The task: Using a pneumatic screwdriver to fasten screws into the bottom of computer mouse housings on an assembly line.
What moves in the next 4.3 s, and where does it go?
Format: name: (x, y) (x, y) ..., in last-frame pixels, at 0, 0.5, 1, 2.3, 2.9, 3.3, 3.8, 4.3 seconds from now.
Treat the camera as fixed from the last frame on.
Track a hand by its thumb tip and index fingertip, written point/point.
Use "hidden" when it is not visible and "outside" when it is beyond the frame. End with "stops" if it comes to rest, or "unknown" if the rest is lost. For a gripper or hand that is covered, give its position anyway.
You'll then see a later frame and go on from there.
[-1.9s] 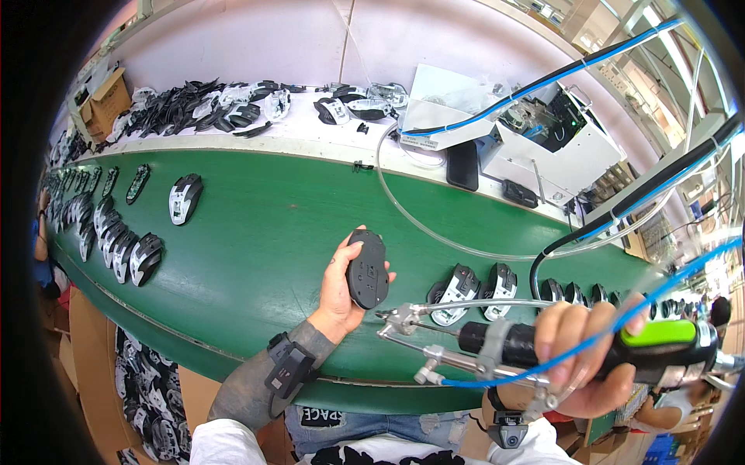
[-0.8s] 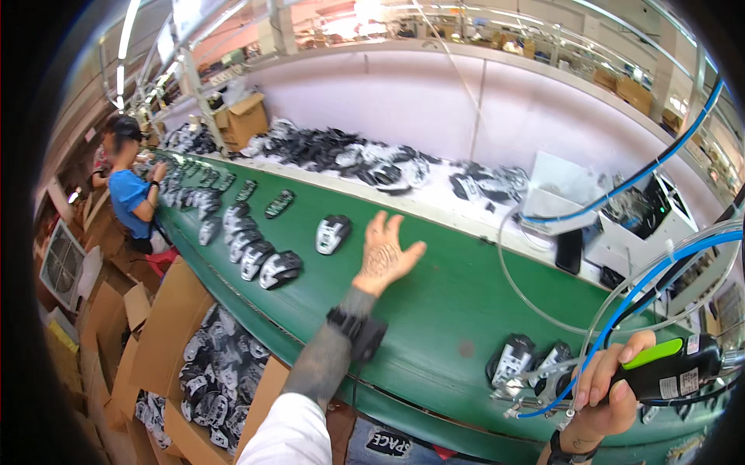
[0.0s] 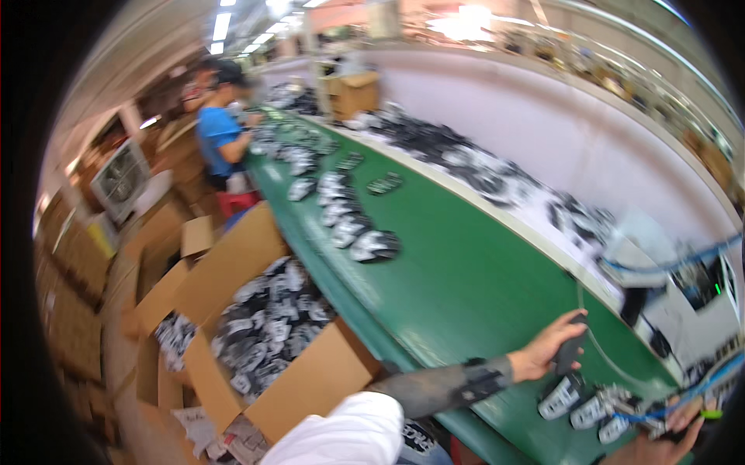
black and green pneumatic screwdriver: (669, 423) (670, 418) (669, 427) (670, 417) (667, 420) (656, 420) (654, 415) (652, 423)
black and white computer mouse: (569, 344) (567, 375) (568, 384) (567, 367) (566, 369) (554, 339) (558, 345) (556, 351)
left hand: (578, 321)/(583, 311) (567, 359)/(580, 349) (574, 375)/(587, 361) (564, 353)/(581, 341) (563, 357)/(581, 344) (548, 321)/(561, 309) (551, 327)/(565, 315) (553, 333)/(563, 322)
right hand: (698, 413)/(699, 399) (687, 430)/(700, 407) unknown

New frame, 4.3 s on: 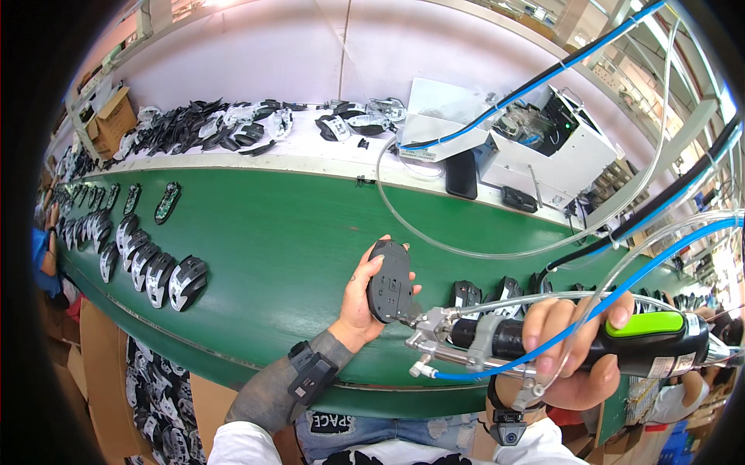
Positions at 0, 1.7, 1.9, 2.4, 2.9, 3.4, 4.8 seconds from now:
black and green pneumatic screwdriver: (570, 342) hidden outside (616, 383) (616, 383) (616, 383) (617, 335)
left hand: (379, 259)/(391, 238) outside outside (288, 463)/outside (289, 441)/(290, 443) (282, 440)/(284, 443) (199, 295)/(164, 268)
right hand: (617, 366)/(622, 308) outside/(666, 441) unknown

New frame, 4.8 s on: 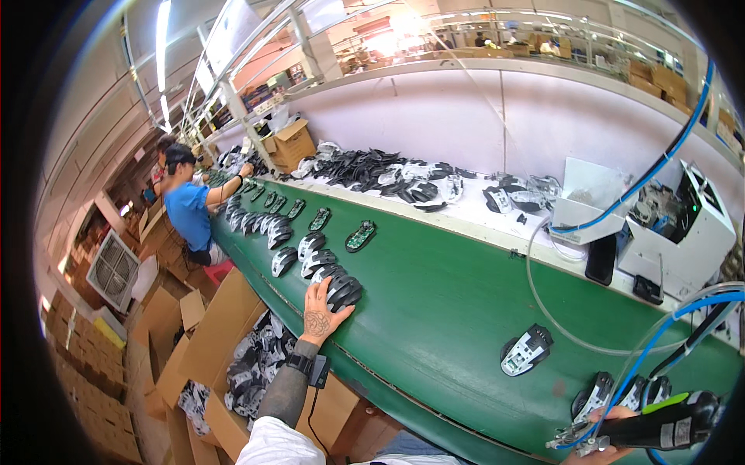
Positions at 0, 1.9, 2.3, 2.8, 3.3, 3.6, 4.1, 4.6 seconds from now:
black and green pneumatic screwdriver: (646, 428) (630, 416) (626, 419) (621, 429) (597, 424) (599, 418) hidden hidden
stack of black and white mouse shells: (335, 286) (335, 280) (318, 245) (327, 255) (333, 253) (330, 257) (225, 305) hidden
left hand: (351, 308)/(328, 278) (349, 299)/(329, 264) (333, 263)/(306, 234) (341, 279)/(307, 242) (350, 277)/(316, 239) (346, 282)/(316, 244) (254, 315)/(210, 304) outside
right hand: (606, 436)/(616, 411) (599, 409)/(610, 402) (609, 425)/(612, 392) (601, 434)/(611, 399) (616, 429)/(613, 394) (619, 421)/(613, 390) (616, 434)/(627, 399) outside

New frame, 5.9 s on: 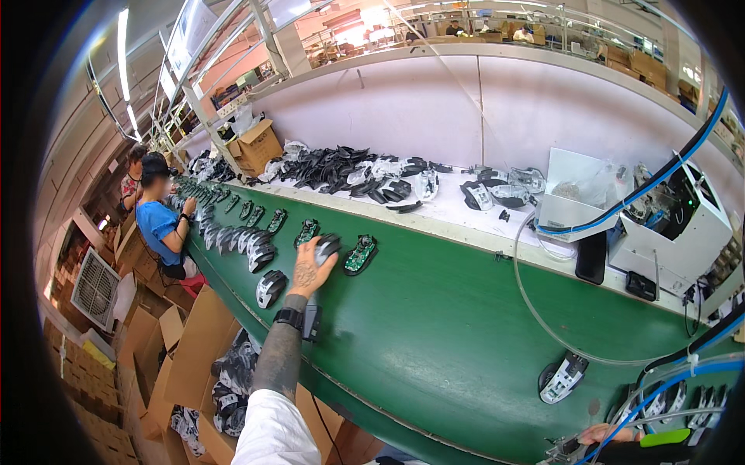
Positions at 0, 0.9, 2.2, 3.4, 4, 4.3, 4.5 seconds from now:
black and green pneumatic screwdriver: (640, 449) hidden (648, 436) (647, 434) (646, 432) (641, 438) (647, 438)
black and white mouse housing: (325, 249) (359, 266) (373, 281) (379, 303) stops
black and white mouse housing: (271, 288) (271, 288) (271, 288) (271, 288) (288, 296) (289, 262) (323, 240)
left hand: (334, 260)/(319, 239) (372, 281)/(358, 250) (384, 289)/(371, 261) (407, 268)/(390, 252) (307, 296)/(285, 278) (310, 267)/(289, 252) (330, 238)/(310, 226)
right hand: outside/(593, 443) (606, 446)/(620, 414) (610, 460)/(619, 434) (600, 463)/(602, 433) (611, 460)/(618, 421) (611, 457)/(618, 420) (623, 449)/(618, 419)

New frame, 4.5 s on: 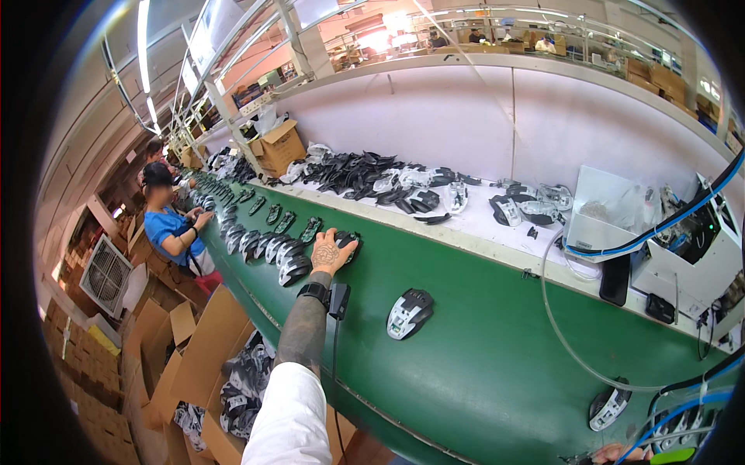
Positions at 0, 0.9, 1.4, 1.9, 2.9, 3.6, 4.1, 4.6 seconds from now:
black and green pneumatic screwdriver: (658, 459) hidden hidden hidden hidden (658, 458) (663, 461) (659, 427)
black and white mouse housing: (410, 314) (410, 314) (410, 314) (410, 314) (410, 314) (410, 314) (499, 377) (515, 395)
black and white mouse housing: (346, 246) (347, 249) (346, 246) (355, 259) (371, 285) (363, 306) stops
left hand: (353, 244)/(333, 231) (358, 246)/(342, 236) (353, 255)/(336, 230) (366, 269)/(345, 246) (386, 285)/(369, 281) (422, 304)/(413, 283) (517, 331)/(526, 323) (512, 365)/(536, 354)
right hand: outside/(632, 440) (638, 450)/(628, 423) (639, 464)/(625, 442) (644, 445)/(625, 422) (628, 435)/outside outside/(667, 419) unknown

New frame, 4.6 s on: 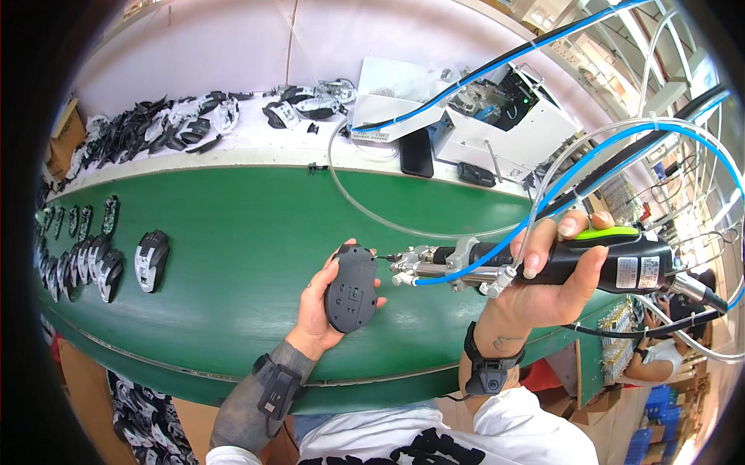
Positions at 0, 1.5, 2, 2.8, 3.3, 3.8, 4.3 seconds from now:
black and green pneumatic screwdriver: (553, 260) (541, 279) (537, 306) (529, 304) (518, 312) (510, 326) (554, 293)
black and white mouse housing: (352, 288) (357, 301) (310, 266) (314, 278) (328, 278) (333, 286) (400, 304)
left hand: (333, 262)/(356, 243) (352, 273)/(373, 255) (301, 239)/(318, 221) (320, 243)/(328, 230) (319, 251)/(337, 232) (333, 258)/(342, 240) (244, 251)/(225, 224)
right hand: (607, 257)/(603, 213) (628, 279)/(620, 229) (634, 318)/(628, 249) (609, 298)/(603, 253) (597, 337)/(593, 265) (575, 350)/(572, 271) (579, 291)/(564, 225)

